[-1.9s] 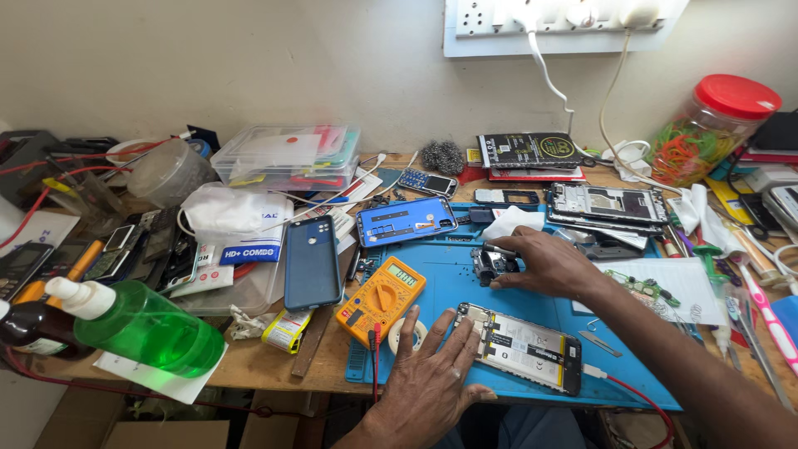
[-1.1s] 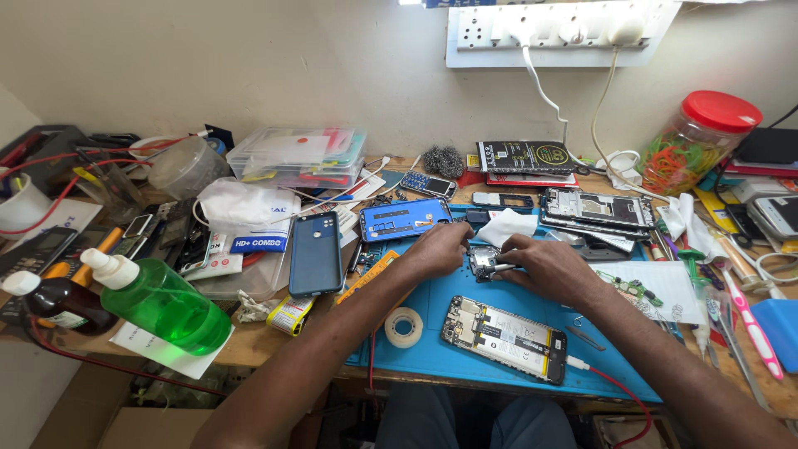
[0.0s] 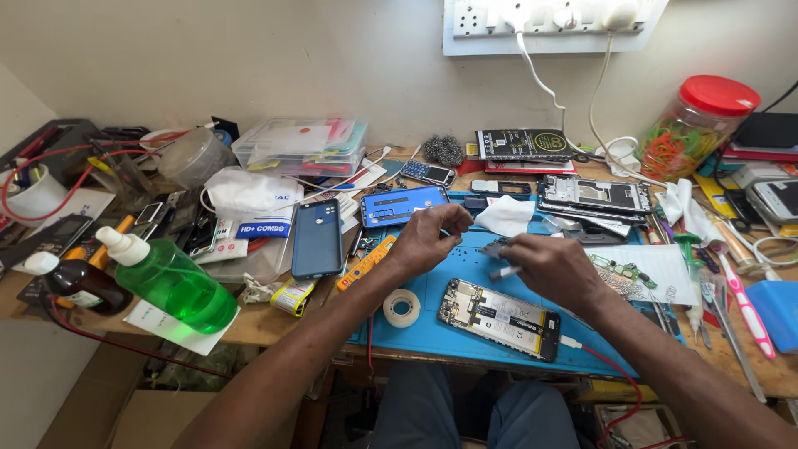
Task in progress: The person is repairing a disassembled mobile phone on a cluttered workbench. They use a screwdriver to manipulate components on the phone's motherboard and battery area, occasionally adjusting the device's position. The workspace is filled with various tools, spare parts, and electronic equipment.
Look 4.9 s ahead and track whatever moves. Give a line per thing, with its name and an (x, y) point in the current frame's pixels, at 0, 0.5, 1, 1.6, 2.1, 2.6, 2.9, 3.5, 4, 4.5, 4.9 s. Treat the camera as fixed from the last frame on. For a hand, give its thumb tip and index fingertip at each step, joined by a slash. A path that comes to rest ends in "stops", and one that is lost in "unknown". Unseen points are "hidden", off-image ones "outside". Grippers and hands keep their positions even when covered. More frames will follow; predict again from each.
black plastic motherboard cover: (495, 252) (497, 254) (496, 251) (500, 246) (515, 240) (497, 304) (485, 349) (471, 307) (485, 290) stops
black and silver precision screwdriver: (506, 272) (501, 295) (529, 291) (520, 280) (564, 244) (553, 263) (541, 243) (532, 250) stops
crumpled white tissue: (681, 205) (681, 205) (681, 205) (681, 205) (681, 205) (681, 205) (681, 205) (681, 205) (562, 244) (513, 262) (534, 253)
left hand: (460, 239)/(469, 227) (469, 252)/(471, 242) (481, 250)/(480, 243) (477, 237)/(491, 223) (473, 237)/(483, 226) (436, 309)/(502, 299) (440, 317)/(494, 310) (430, 280)/(476, 269) (447, 270)/(497, 263) (451, 275)/(488, 270) (449, 274)/(502, 268)
right hand: (509, 264)/(505, 257) (514, 275)/(510, 269) (537, 269)/(518, 251) (525, 260)/(515, 251) (527, 254)/(531, 246) (563, 284)/(554, 263) (530, 275)/(529, 262) (677, 225)/(686, 217) (601, 288)/(597, 265) (519, 308)/(497, 288) (563, 259)/(564, 238)

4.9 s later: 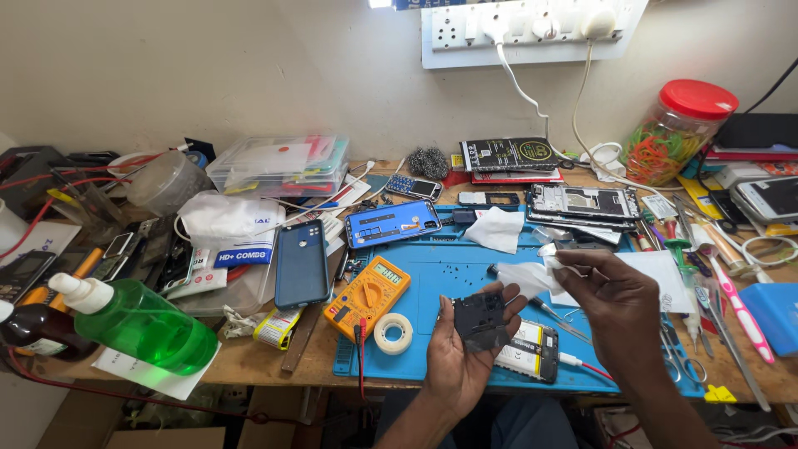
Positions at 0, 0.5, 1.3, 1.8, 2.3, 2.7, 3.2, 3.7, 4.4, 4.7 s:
black plastic motherboard cover: (480, 319) (490, 341) (506, 391) (492, 378) (481, 366) (491, 359) (504, 344) (582, 334) (492, 384) (557, 358)
crumpled white tissue: (529, 274) (536, 319) (550, 430) (586, 387) (649, 214) stops
left hand: (440, 297)/(495, 288) (447, 311)/(505, 306) (458, 356)/(529, 348) (382, 431)/(441, 399) (486, 359)/(485, 341) (472, 371)/(466, 355) (421, 344)/(427, 322) (427, 336)/(432, 319) (468, 391)/(467, 378) (448, 341)/(452, 309)
right hand: (559, 277)/(558, 254) (587, 272)/(585, 256) (539, 394)/(535, 371) (574, 338)/(569, 328) (509, 435)/(516, 374) (499, 361)/(500, 324) (529, 346)/(518, 321) (606, 338)/(605, 307) (495, 383)/(496, 350) (585, 364)/(587, 330)

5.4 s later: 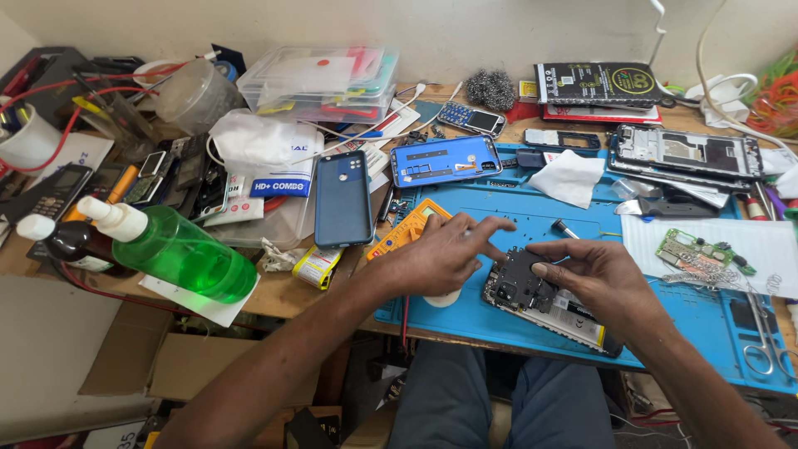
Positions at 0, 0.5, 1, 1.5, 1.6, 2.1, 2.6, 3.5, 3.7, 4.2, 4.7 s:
black plastic motherboard cover: (524, 279) (521, 282) (516, 284) (509, 287) (509, 288) (510, 284) (513, 293) (526, 291) stops
black and silver precision screwdriver: (567, 231) (567, 231) (567, 231) (567, 231) (567, 231) (567, 231) (567, 231) (639, 195) (620, 176) (603, 168) (587, 191)
opened smartphone with exposed battery: (554, 308) (550, 309) (547, 307) (538, 304) (538, 302) (542, 299) (548, 307) (565, 303) (564, 299) stops
left hand: (473, 262)/(509, 230) (484, 301)/(510, 247) (486, 305)/(508, 252) (484, 302)/(502, 256) (483, 302)/(505, 263) (458, 311)/(495, 277) (465, 309)/(490, 288) (542, 345)/(517, 280) (547, 351)/(516, 278) (549, 359)/(516, 277) (540, 353)/(512, 273)
right hand: (536, 272)/(526, 252) (524, 273)/(523, 258) (518, 278)/(518, 257) (526, 292)/(523, 273) (526, 308)/(528, 279) (519, 335)/(519, 283) (555, 346)/(559, 293) (622, 224)/(615, 203) (601, 210)/(648, 143) (583, 209)/(622, 151) (575, 241)/(607, 178)

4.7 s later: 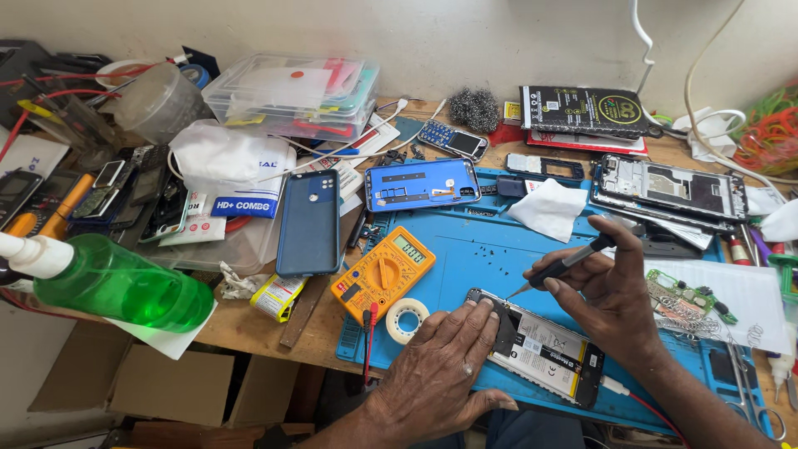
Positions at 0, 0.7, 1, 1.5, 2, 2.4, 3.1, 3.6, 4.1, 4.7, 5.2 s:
black and silver precision screwdriver: (564, 263) (560, 271) (558, 272) (520, 325) (546, 406) (539, 367) (534, 365) (559, 311) (566, 348) (536, 448) (525, 426)
left hand: (513, 410)/(486, 315) (511, 404)/(487, 315) (512, 404)/(486, 317) (468, 357)/(486, 317) (472, 340)/(488, 331) (476, 346)/(491, 329) (467, 341)/(497, 325) (467, 342)/(494, 322) (468, 348)/(491, 323) stops
right hand: (554, 284)/(589, 221) (549, 293)/(575, 237) (549, 295)/(574, 239) (522, 307)/(515, 260) (519, 309)/(514, 255) (507, 289)/(523, 236) (510, 297)/(509, 242) (543, 260)/(566, 210) (562, 277)/(598, 222) (559, 334)/(605, 291) (556, 333)/(598, 290)

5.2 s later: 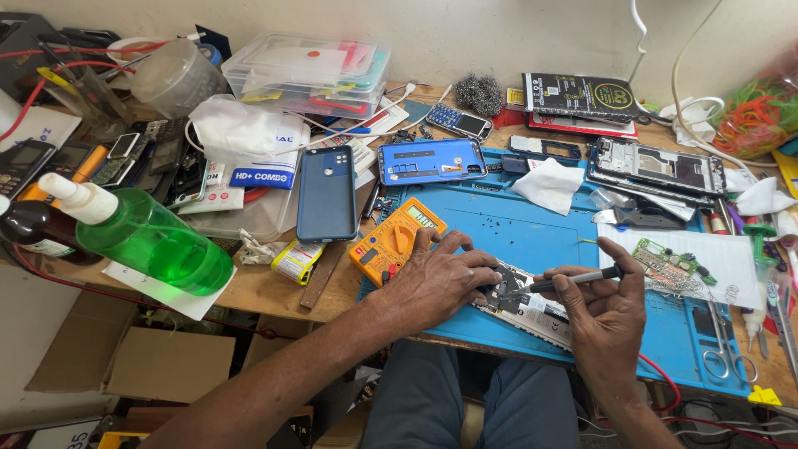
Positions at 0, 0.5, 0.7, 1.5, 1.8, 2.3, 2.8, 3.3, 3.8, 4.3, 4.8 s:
black and silver precision screwdriver: (571, 279) (569, 283) (547, 280) (527, 276) (527, 277) (513, 270) (574, 220) (537, 211) (539, 254) (536, 266) (529, 269)
opened smartphone with exposed battery: (535, 308) (535, 307) (532, 307) (532, 307) (529, 304) (522, 305) (528, 304) (528, 304) (521, 300) stops
left hand: (483, 298)/(497, 282) (482, 299)/(498, 282) (481, 300)/(498, 285) (485, 351)/(495, 301) (486, 351)/(494, 301) (494, 352)/(495, 301) (479, 364)/(465, 309) (476, 363)/(463, 309) (470, 357)/(464, 305) (466, 348)/(462, 304) (463, 346)/(462, 303)
right hand: (562, 282)/(599, 243) (560, 285)/(597, 245) (531, 293)/(550, 243) (517, 295)/(520, 245) (510, 282)/(521, 234) (508, 288)/(509, 238) (562, 222)/(601, 173) (523, 217)/(551, 170) (530, 257)/(566, 211) (527, 268)/(565, 225) (517, 274)/(553, 228)

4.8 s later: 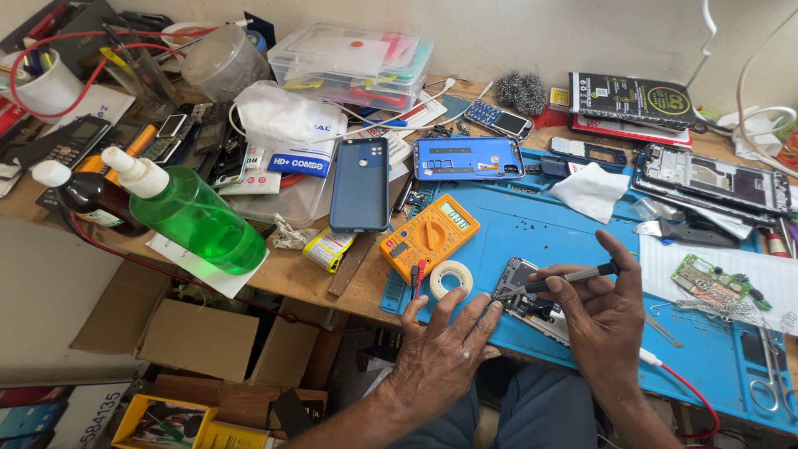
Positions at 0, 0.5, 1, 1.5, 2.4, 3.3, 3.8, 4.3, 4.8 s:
black and silver precision screwdriver: (569, 278) (566, 280) (556, 285) (507, 278) (513, 275) (582, 213) (577, 209) (581, 260) (577, 261)
left hand: (493, 351)/(495, 308) (493, 352)/(494, 309) (491, 352)/(494, 311) (489, 351)/(492, 308) (490, 354)/(498, 306) (508, 345)/(502, 306) (503, 332)/(499, 297) (489, 311)/(494, 281) (488, 316)/(494, 283)
right hand: (555, 283)/(597, 237) (553, 284)/(596, 237) (536, 294)/(567, 244) (495, 294)/(490, 246) (497, 285)/(504, 237) (575, 216)/(611, 168) (570, 212)/(607, 164) (574, 262)/(611, 218) (569, 264)/(603, 220)

